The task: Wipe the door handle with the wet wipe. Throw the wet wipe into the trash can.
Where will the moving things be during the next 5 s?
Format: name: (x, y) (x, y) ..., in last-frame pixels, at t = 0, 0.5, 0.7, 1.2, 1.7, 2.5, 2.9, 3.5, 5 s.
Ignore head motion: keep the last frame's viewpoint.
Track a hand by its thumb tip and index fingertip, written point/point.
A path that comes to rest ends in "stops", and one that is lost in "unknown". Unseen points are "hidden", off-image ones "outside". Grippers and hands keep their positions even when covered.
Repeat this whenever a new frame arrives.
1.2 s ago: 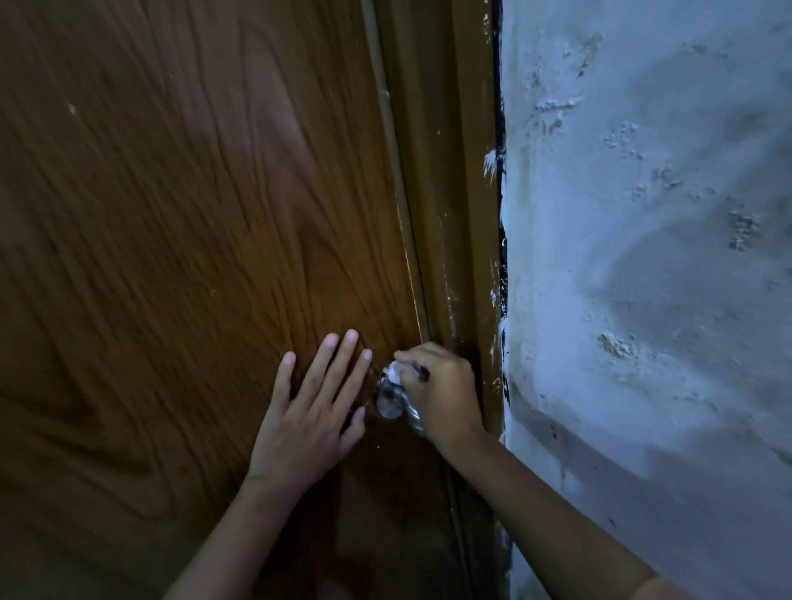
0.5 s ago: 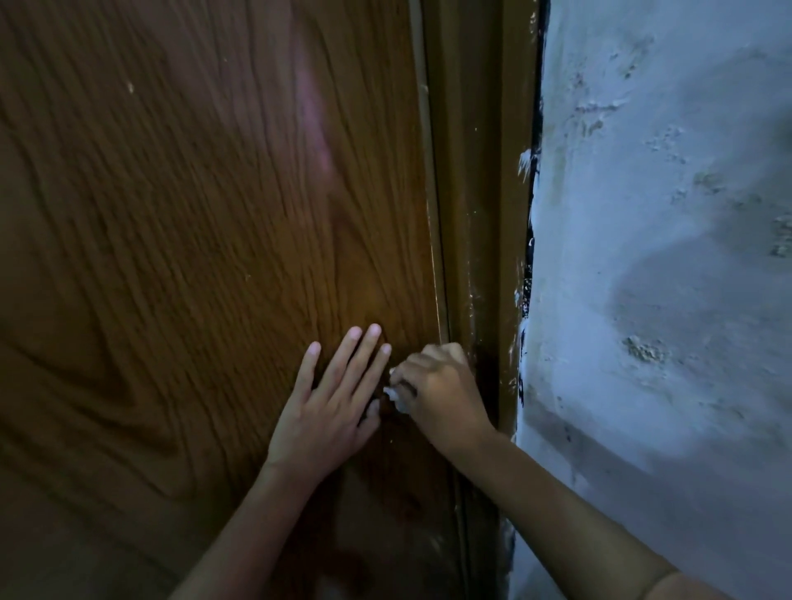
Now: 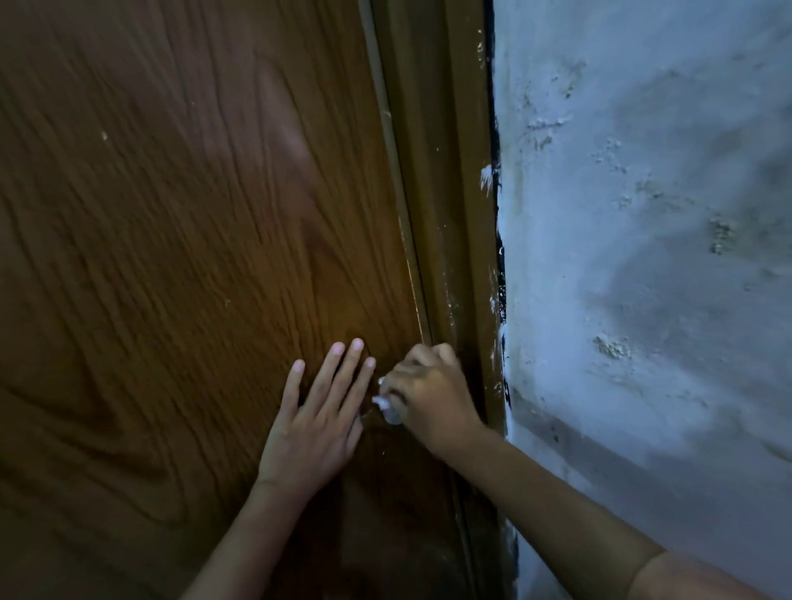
small white wet wipe: (382, 402) (417, 370) (423, 380) (418, 386) (403, 403) (415, 401) (437, 418) (445, 439) (460, 444)
left hand: (362, 407)/(363, 351) (375, 399)/(367, 350) (373, 403)/(369, 348) (382, 405)/(373, 341) (382, 403)/(371, 340) (381, 403)/(374, 343) (384, 404)/(375, 344) (382, 403)/(377, 344) (385, 454)/(370, 417)
right hand: (386, 400)/(388, 400) (419, 359)/(416, 352) (427, 372)/(423, 366) (429, 375)/(417, 380) (421, 380)/(414, 396) (425, 391)/(410, 370) (447, 411)/(436, 404) (445, 436)/(441, 436) (466, 435)/(457, 430)

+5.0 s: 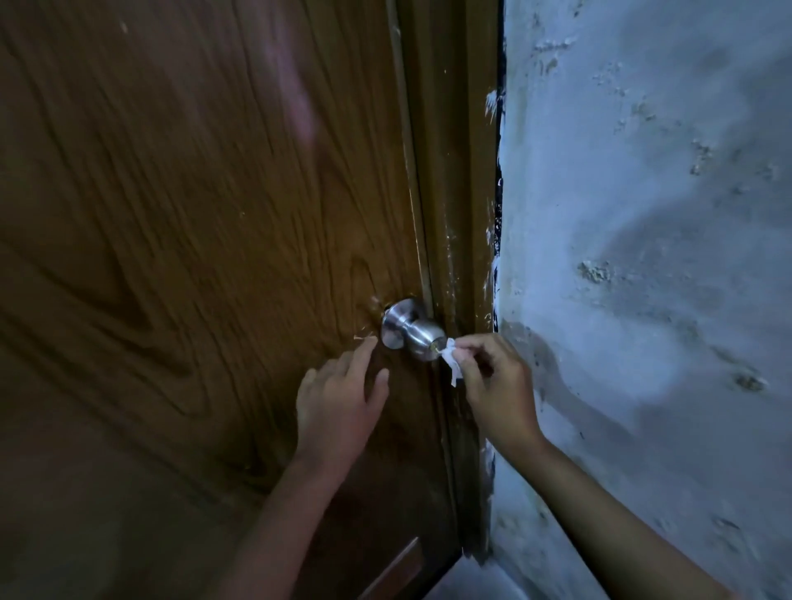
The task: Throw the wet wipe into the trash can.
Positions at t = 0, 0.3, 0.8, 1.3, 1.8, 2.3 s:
small white wet wipe: (452, 358) (468, 441) outside outside outside outside
left hand: (385, 365)/(372, 335) (426, 446)/(414, 403) outside/(541, 582) outside outside outside
right hand: (458, 349)/(450, 346) (473, 424)/(471, 431) outside outside outside outside

